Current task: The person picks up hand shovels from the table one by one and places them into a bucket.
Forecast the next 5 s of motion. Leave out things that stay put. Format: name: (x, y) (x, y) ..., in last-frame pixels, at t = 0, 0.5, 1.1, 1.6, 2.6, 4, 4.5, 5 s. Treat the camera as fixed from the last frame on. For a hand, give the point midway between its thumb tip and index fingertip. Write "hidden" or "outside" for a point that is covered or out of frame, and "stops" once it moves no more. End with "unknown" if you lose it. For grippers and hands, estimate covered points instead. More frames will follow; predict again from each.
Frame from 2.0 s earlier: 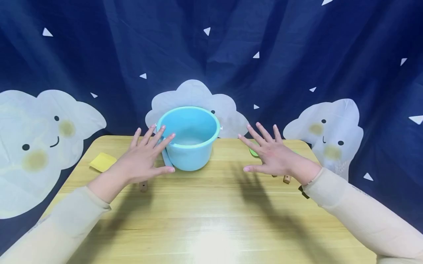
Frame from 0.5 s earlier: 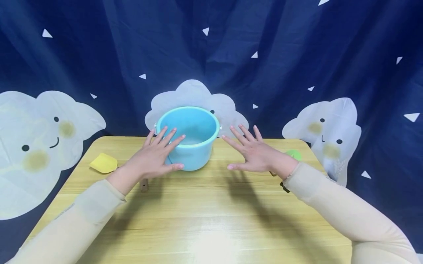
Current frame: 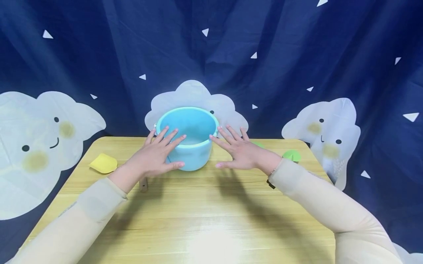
light blue plastic bucket: (188, 139) (188, 139) (188, 139) (188, 139) (189, 138) (199, 140) (204, 141) (206, 143)
left hand: (183, 150) (184, 150) (185, 150) (183, 152) (179, 150) (190, 153) (194, 154) (196, 156)
right hand: (212, 151) (206, 147) (199, 145) (195, 144) (199, 148) (209, 152) (213, 154) (216, 155)

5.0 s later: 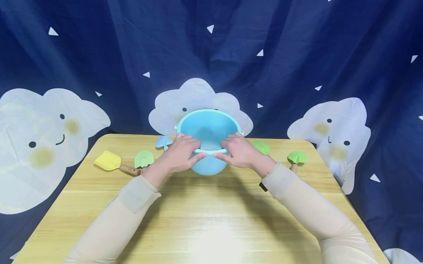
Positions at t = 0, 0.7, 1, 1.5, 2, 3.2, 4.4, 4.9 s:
light blue plastic bucket: (209, 142) (209, 144) (209, 145) (208, 146) (208, 148) stops
left hand: (199, 155) (200, 157) (200, 159) (199, 162) (198, 166) (198, 169) (198, 171) (202, 162)
right hand: (219, 155) (220, 158) (220, 159) (220, 162) (219, 165) (221, 168) stops

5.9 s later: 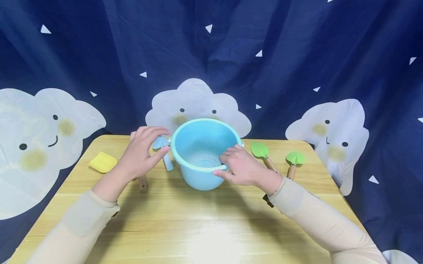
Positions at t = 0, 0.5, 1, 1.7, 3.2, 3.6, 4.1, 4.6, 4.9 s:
yellow shovel with wooden handle: (110, 166) (110, 166) (110, 166) (110, 166) (110, 166) (119, 163) stops
left hand: (167, 141) (156, 143) (146, 145) (136, 152) (130, 172) (125, 176) stops

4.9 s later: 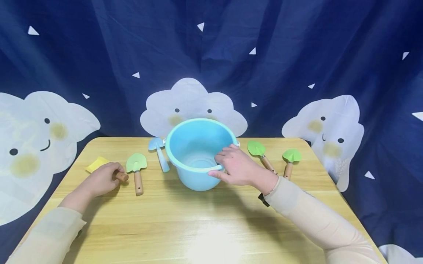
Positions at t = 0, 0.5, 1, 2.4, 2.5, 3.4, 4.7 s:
yellow shovel with wooden handle: (105, 169) (107, 170) (119, 176) (115, 172) (116, 172) (118, 177) (127, 163)
left hand: (118, 178) (121, 179) (123, 179) (124, 170) (124, 169) (122, 168) (126, 156)

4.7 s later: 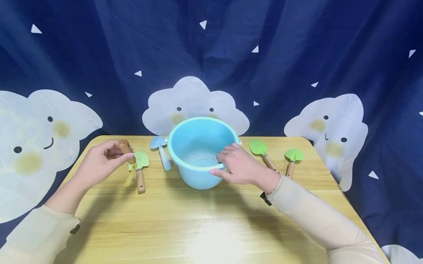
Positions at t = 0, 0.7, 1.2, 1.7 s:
yellow shovel with wooden handle: (130, 161) (138, 151) (144, 143) (146, 132)
left hand: (128, 154) (131, 142) (138, 132) (141, 117)

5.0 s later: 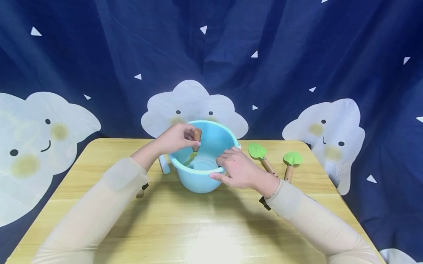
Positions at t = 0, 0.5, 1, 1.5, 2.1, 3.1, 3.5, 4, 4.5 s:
yellow shovel with wooden handle: (195, 150) (194, 150) (192, 154) (197, 158) (201, 163) (204, 166) stops
left hand: (197, 142) (197, 145) (196, 150) (201, 160) (200, 165) (201, 170) (201, 170) (200, 170) (202, 165)

